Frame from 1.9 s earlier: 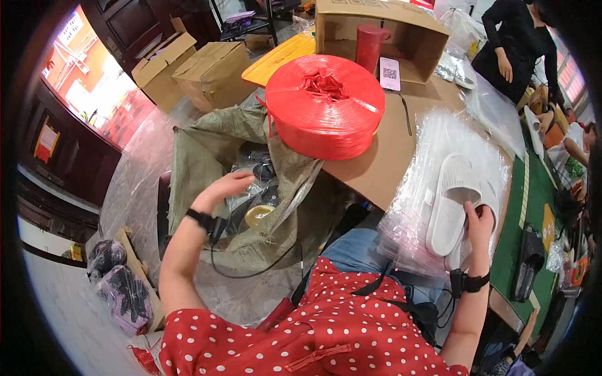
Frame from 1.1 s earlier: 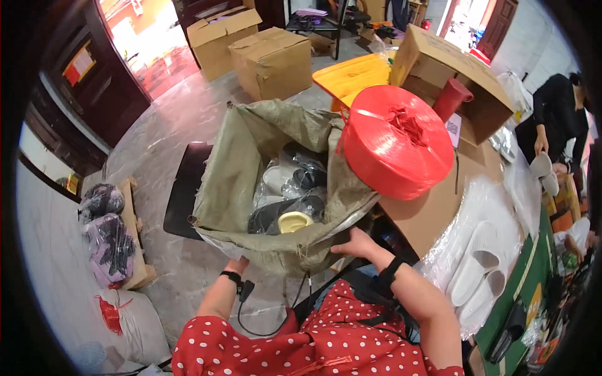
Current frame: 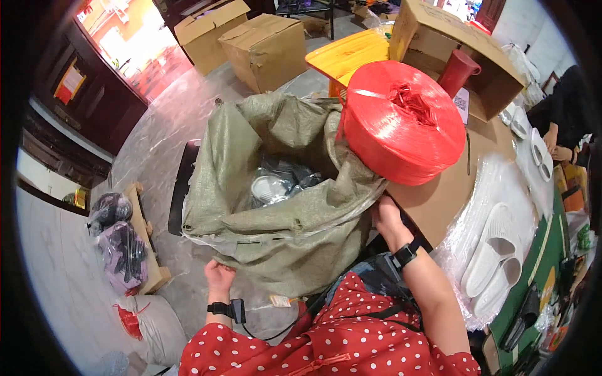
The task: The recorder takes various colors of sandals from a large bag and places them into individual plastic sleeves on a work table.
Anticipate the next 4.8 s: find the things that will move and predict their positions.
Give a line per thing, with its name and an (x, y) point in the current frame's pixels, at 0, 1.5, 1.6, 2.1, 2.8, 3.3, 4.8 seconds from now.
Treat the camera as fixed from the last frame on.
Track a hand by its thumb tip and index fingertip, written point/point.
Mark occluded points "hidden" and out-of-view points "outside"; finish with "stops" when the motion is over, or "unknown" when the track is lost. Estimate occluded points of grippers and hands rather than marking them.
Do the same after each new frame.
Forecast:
large green woven sack: (277, 193) (279, 166) (279, 167) (278, 167) (280, 180) (291, 177) (291, 180)
left hand: (212, 256)/(219, 244) (257, 208)/(267, 206) (255, 208)/(264, 206) (247, 199)/(255, 199) (253, 224)/(261, 223) (303, 270)/(295, 265) (188, 110)/(189, 112)
right hand: (376, 187)/(369, 180) (378, 191)/(375, 184) (380, 192)/(376, 185) (379, 192)/(378, 186) (379, 201)/(377, 199) (359, 210)/(364, 193) (505, 275)/(502, 275)

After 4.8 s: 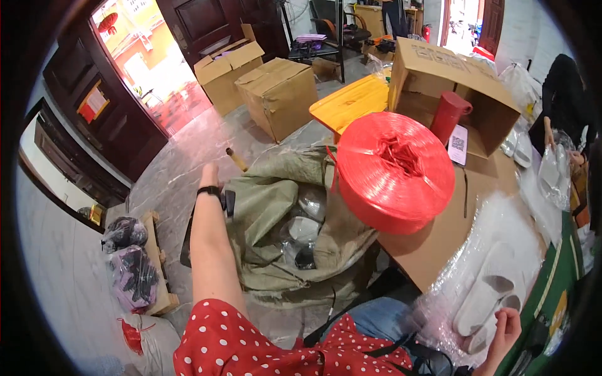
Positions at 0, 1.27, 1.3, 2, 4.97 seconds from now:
large green woven sack: (292, 224) (286, 218) (285, 219) (289, 223) (309, 282)
pair of white sandals: (489, 296) (489, 296) (489, 296) (489, 296) (479, 288)
left hand: (192, 152)/(193, 154) (218, 141)/(215, 144) (217, 142)/(215, 145) (215, 156)/(218, 156) (538, 293)/(546, 282)
right hand: (501, 312)/(499, 314) (499, 288)/(497, 286) (498, 288)/(497, 286) (493, 294)/(492, 293) (491, 306)/(499, 300)

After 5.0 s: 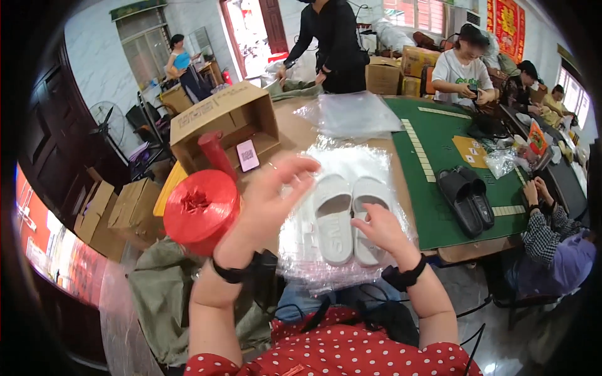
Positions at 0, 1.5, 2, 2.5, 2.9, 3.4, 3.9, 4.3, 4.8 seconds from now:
pair of white sandals: (352, 219) (451, 244) (402, 254) (387, 264) (357, 241) (342, 201) (334, 209) stops
clear plastic sleeve: (346, 214) (345, 213) (336, 214) (336, 208) (345, 211) (342, 211) (340, 213) (342, 212) (344, 210)
left hand: (301, 185)/(305, 172) (335, 244)/(335, 229) (334, 232)/(336, 228) (345, 227)/(349, 222) (349, 240)/(357, 235) (331, 246)/(337, 243) (312, 251)/(306, 227) (311, 253)/(301, 234) (313, 256)/(302, 233)
right hand: (353, 221)/(363, 210) (458, 243)/(453, 237) (412, 253)/(411, 245) (384, 269)/(396, 271) (354, 240)/(367, 240) (334, 205)/(347, 203) (346, 257)/(349, 228) (344, 259)/(350, 230) (328, 250)/(346, 222)

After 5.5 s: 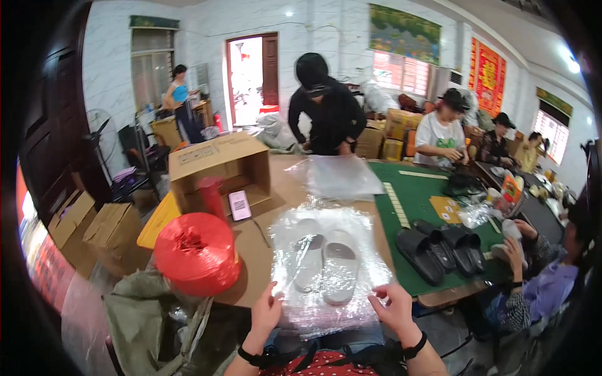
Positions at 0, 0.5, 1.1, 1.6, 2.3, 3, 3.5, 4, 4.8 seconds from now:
left hand: (283, 297)/(275, 285) (273, 293)/(275, 283) (278, 308)/(286, 298) (300, 326)/(304, 307) (294, 290)/(294, 299) (304, 298)/(302, 282) (322, 302)/(319, 282) (320, 298)/(289, 277) (316, 299)/(289, 276)
right hand: (365, 306)/(373, 290) (374, 293)/(375, 277) (370, 305)/(366, 298) (371, 294)/(372, 292) (377, 286)/(379, 286) (331, 308)/(324, 293) (350, 296)/(358, 275) (350, 296)/(373, 271) (345, 293)/(360, 270)

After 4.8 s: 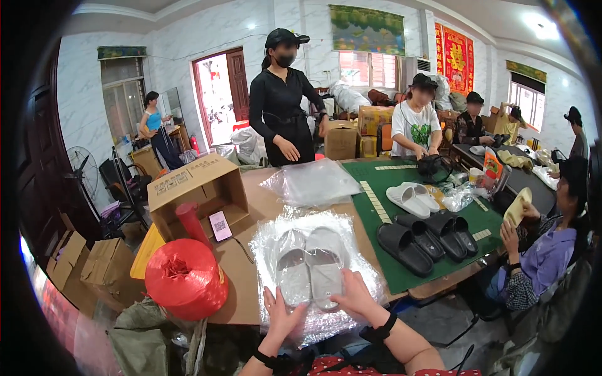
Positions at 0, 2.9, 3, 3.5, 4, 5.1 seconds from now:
pair of white sandals: (309, 268) hidden hidden hidden hidden (180, 351)
pair of black sandals: (409, 244) (409, 244) (409, 244) (408, 245) (395, 253) (337, 279)
clear plastic sleeve: (312, 271) hidden hidden hidden hidden (180, 352)
left hand: (306, 307)/(275, 288) (315, 314)/(310, 295) (317, 315)/(312, 295) (317, 316)/(311, 297) (318, 314)/(311, 296) (321, 314)/(308, 292)
right hand: (332, 297)/(343, 272) (398, 140)/(410, 116) (396, 155)/(401, 137) (402, 247)/(412, 236) (394, 250)/(402, 240) (343, 280)/(356, 278)

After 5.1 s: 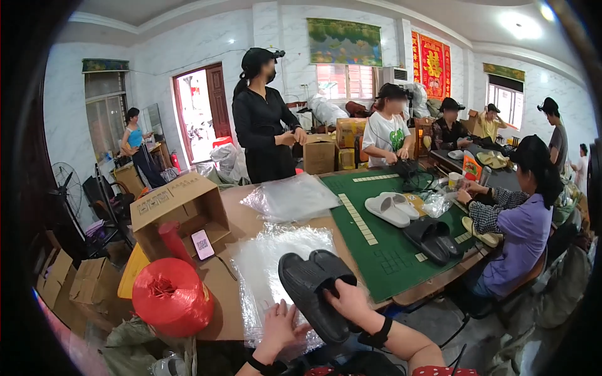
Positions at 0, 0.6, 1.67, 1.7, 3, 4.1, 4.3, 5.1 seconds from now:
pair of black sandals: (320, 291) (380, 285) (342, 321) (335, 327) (290, 281) stops
clear plastic sleeve: (277, 277) (297, 287) (288, 286) (288, 282) (294, 289) stops
left hand: (308, 326)/(293, 305) (282, 297)/(285, 296) (294, 307)/(294, 303) (292, 304)/(293, 301) (282, 326)/(273, 305) (264, 330)/(259, 314) (259, 330)/(253, 316) (260, 336)/(263, 333)
right hand: (326, 292)/(338, 290) (384, 286)/(387, 282) (361, 317)/(368, 308) (352, 325)/(363, 316) (298, 304)/(300, 290) (288, 321)/(295, 311) (306, 334)/(312, 331) (358, 305)/(356, 303)

